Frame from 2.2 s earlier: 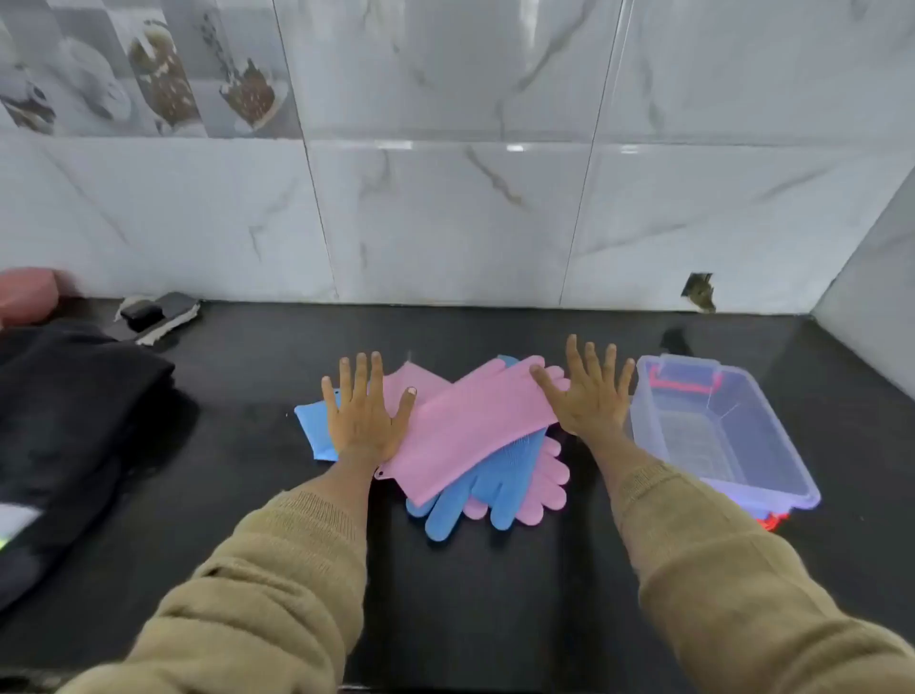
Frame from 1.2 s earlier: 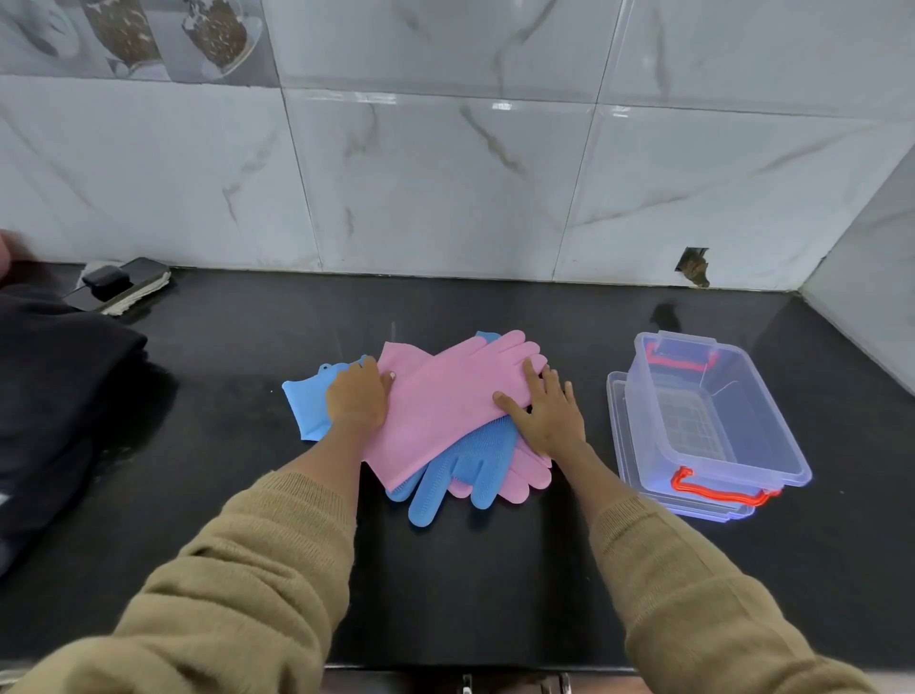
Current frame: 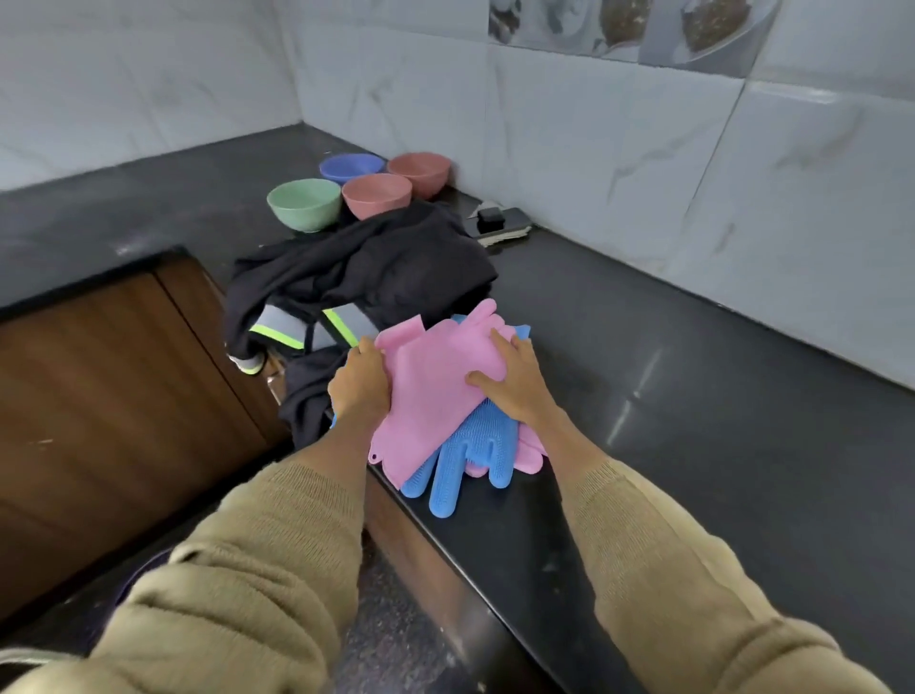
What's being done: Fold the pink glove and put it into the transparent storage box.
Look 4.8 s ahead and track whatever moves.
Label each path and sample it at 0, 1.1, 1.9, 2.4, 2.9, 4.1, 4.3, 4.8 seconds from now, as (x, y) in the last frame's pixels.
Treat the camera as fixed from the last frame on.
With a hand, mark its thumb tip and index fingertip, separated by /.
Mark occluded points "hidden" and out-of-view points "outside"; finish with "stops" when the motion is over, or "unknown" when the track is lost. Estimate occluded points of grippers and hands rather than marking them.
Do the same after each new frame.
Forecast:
pink silicone glove: (433, 384) (602, 405) (877, 635) (883, 659) (721, 538) (671, 508) stops
pink silicone glove: (446, 398) (500, 416) (500, 416) (500, 416) (500, 416) (433, 384) (431, 388) (547, 401)
blue silicone glove: (476, 428) (469, 400) (469, 400) (469, 400) (469, 400) (454, 397) (449, 394) (437, 367)
left hand: (374, 349)/(366, 356) (669, 387)/(677, 383) unknown
right hand: (468, 374)/(497, 333) (667, 407)/(634, 410) outside outside (794, 521)/(805, 524) (532, 406)/(532, 406) (531, 405)/(525, 400) (615, 354)/(604, 332)

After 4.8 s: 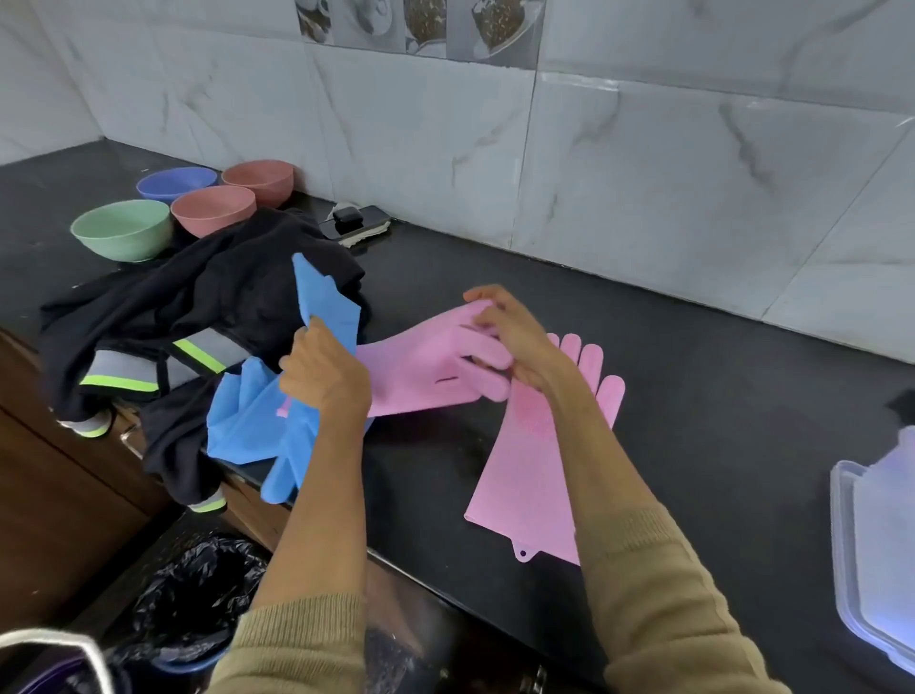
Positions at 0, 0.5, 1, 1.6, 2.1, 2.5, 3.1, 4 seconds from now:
pink silicone glove: (415, 369) (663, 370) (841, 511) (766, 473) (748, 531) (744, 531) (763, 509) (751, 515)
blue silicone glove: (317, 372) (331, 399) stops
left hand: (332, 381)/(319, 343) (576, 357)/(590, 348) (621, 374)/(593, 381) (674, 516)/(709, 520) (645, 494)/(632, 480) (721, 455)/(691, 442) (707, 452)/(701, 379) (601, 405)/(580, 407)
right hand: (478, 321)/(463, 303) (685, 271)/(659, 249) (836, 338)/(812, 349) (763, 421)/(841, 391) (751, 558)/(753, 562) (731, 497)/(726, 505) (733, 487)/(745, 477) (757, 465)/(760, 456)

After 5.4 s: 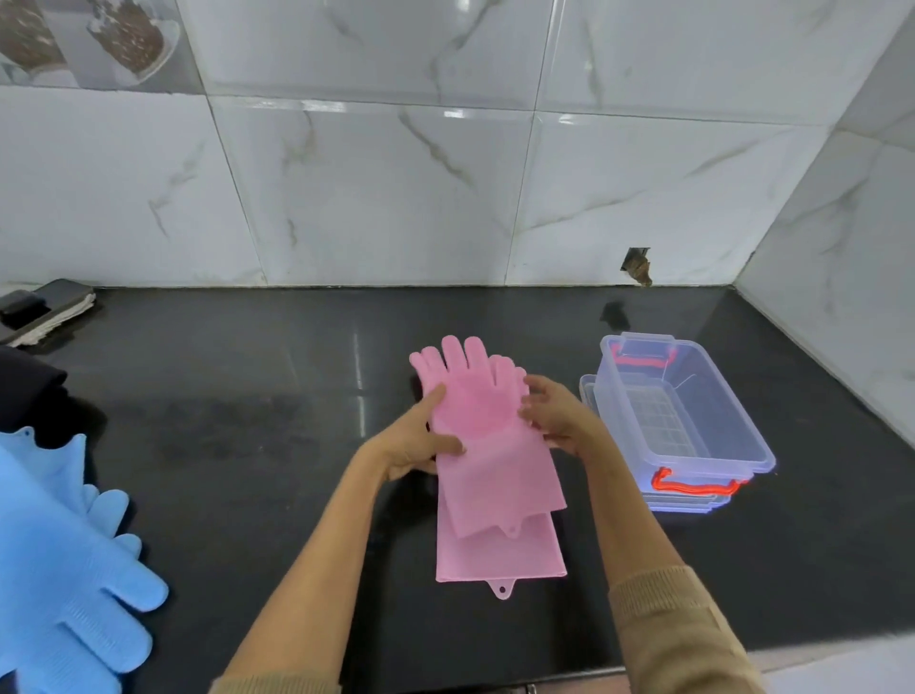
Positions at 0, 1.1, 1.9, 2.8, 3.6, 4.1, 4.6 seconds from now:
pink silicone glove: (489, 434) (491, 469) (484, 473) (474, 429) (471, 415) (465, 421) (435, 429)
pink silicone glove: (496, 501) (496, 501) (490, 466) (465, 355) (465, 350) (462, 364) (439, 414)
left hand: (463, 449)/(444, 387) (445, 465)/(443, 456) (444, 569)/(434, 553) (460, 449)/(472, 448) (436, 368)/(425, 381) (432, 396)/(413, 417) (394, 407)/(385, 420)
right hand: (521, 414)/(520, 380) (535, 469)/(549, 477) (536, 599)/(518, 576) (520, 412)/(509, 412) (495, 349)/(488, 352) (492, 400)/(494, 419) (469, 398)/(478, 407)

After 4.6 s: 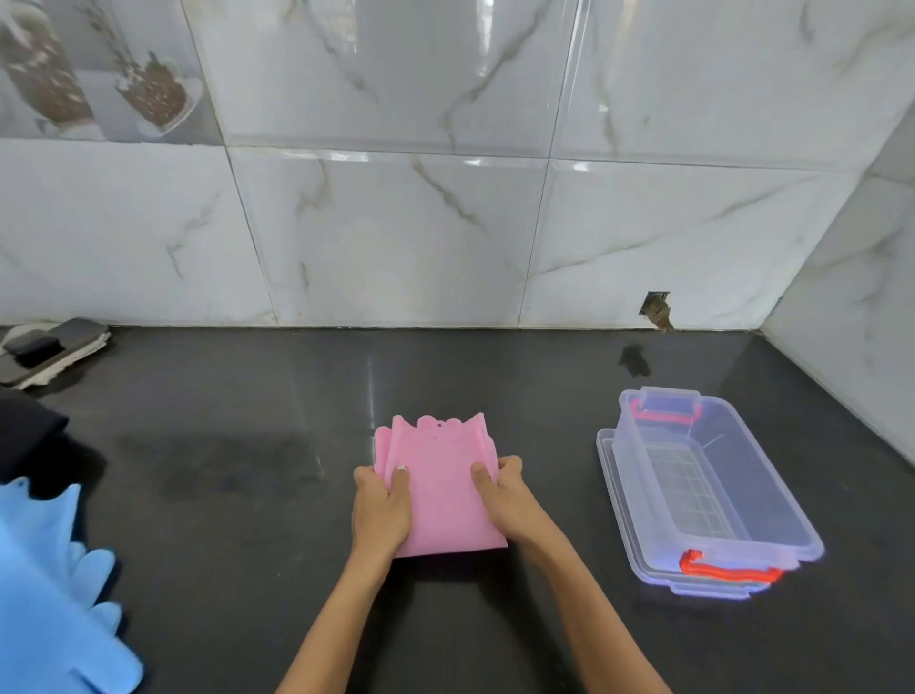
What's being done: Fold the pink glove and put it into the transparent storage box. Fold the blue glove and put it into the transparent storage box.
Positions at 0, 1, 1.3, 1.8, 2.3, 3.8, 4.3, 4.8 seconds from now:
pink silicone glove: (440, 488) (705, 461) (691, 463) (695, 465) (739, 397) (682, 500) (692, 491) (692, 491)
pink silicone glove: (440, 491) (698, 463) (686, 465) (691, 466) (728, 398) (682, 503) (692, 493) (692, 493)
blue silicone glove: (40, 615) (40, 615) (40, 615) (40, 615) (40, 615) (40, 615) (40, 615) (71, 597)
left hand: (397, 464)/(388, 478) (647, 441)/(619, 423) (644, 437)/(616, 425) (645, 436)/(629, 437) (711, 390)/(692, 391) (411, 430)/(417, 464) (167, 537)/(148, 525) outside/(18, 651)
right hand: (477, 457)/(487, 466) (736, 427)/(771, 400) (721, 449)/(763, 418) (732, 431)/(741, 432) (779, 352)/(748, 367) (678, 441)/(661, 426) (321, 482)/(327, 441) (132, 622)/(81, 577)

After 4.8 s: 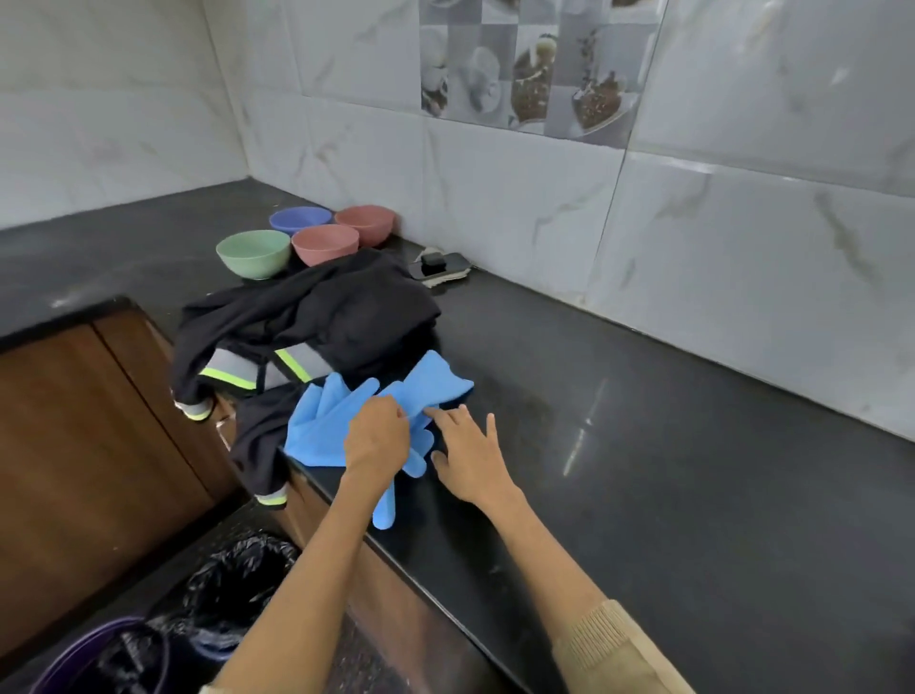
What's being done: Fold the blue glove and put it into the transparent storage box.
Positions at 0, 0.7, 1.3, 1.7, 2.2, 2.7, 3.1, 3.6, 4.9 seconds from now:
blue silicone glove: (403, 418) (595, 441) (669, 551) (644, 551) (583, 507) stops
blue silicone glove: (336, 429) (336, 429) (336, 429) (336, 429) (336, 429) (336, 429) (350, 429) (565, 462) (774, 571)
left hand: (388, 414)/(396, 425) (541, 399)/(581, 430) (610, 488)/(637, 500) (601, 470)/(586, 496) (550, 453)/(549, 460) (453, 435)/(414, 412) (428, 425)/(416, 429) (567, 381)/(577, 390) (766, 539)/(769, 533)
right hand: (441, 450)/(430, 406) (706, 422)/(697, 419) (608, 611)/(609, 572) (724, 561)/(725, 564) (638, 532)/(633, 534) (646, 505)/(645, 510) (617, 507)/(619, 509) (511, 496)/(563, 447) (816, 436)/(846, 448)

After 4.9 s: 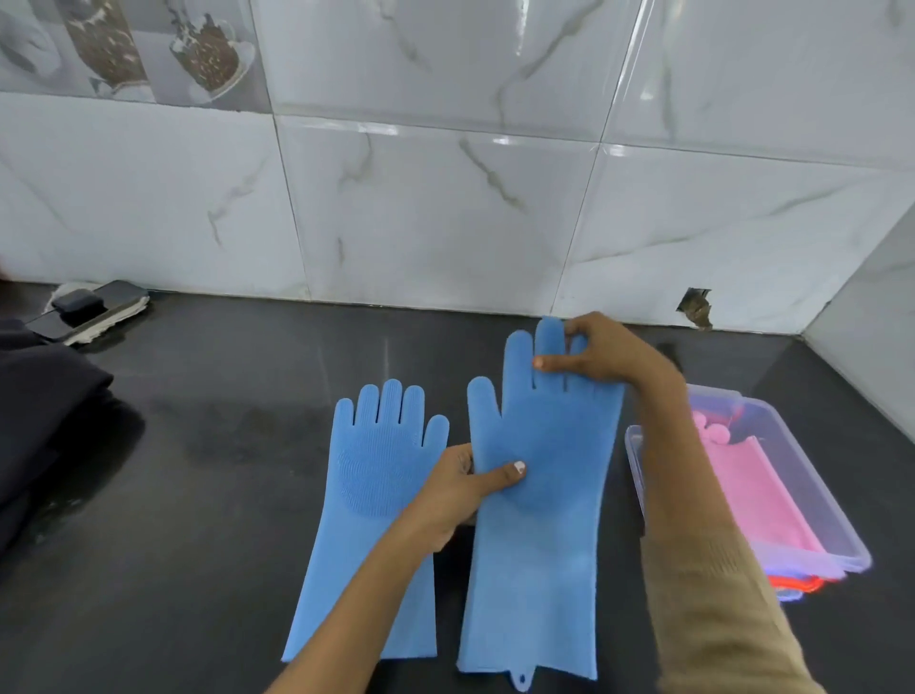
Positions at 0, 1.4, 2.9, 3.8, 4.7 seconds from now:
blue silicone glove: (372, 515) (384, 518) (516, 509) (515, 523) (523, 456)
blue silicone glove: (538, 501) (519, 515) (519, 515) (516, 529) (523, 459)
left hand: (525, 469)/(526, 459) (345, 486)/(321, 501) (475, 474)/(469, 445) (479, 554)/(463, 551) (473, 427)/(463, 451)
right hand: (526, 363)/(548, 362) (417, 496)/(439, 521) (562, 496)/(565, 504) (573, 543)/(577, 560) (572, 435)/(544, 446)

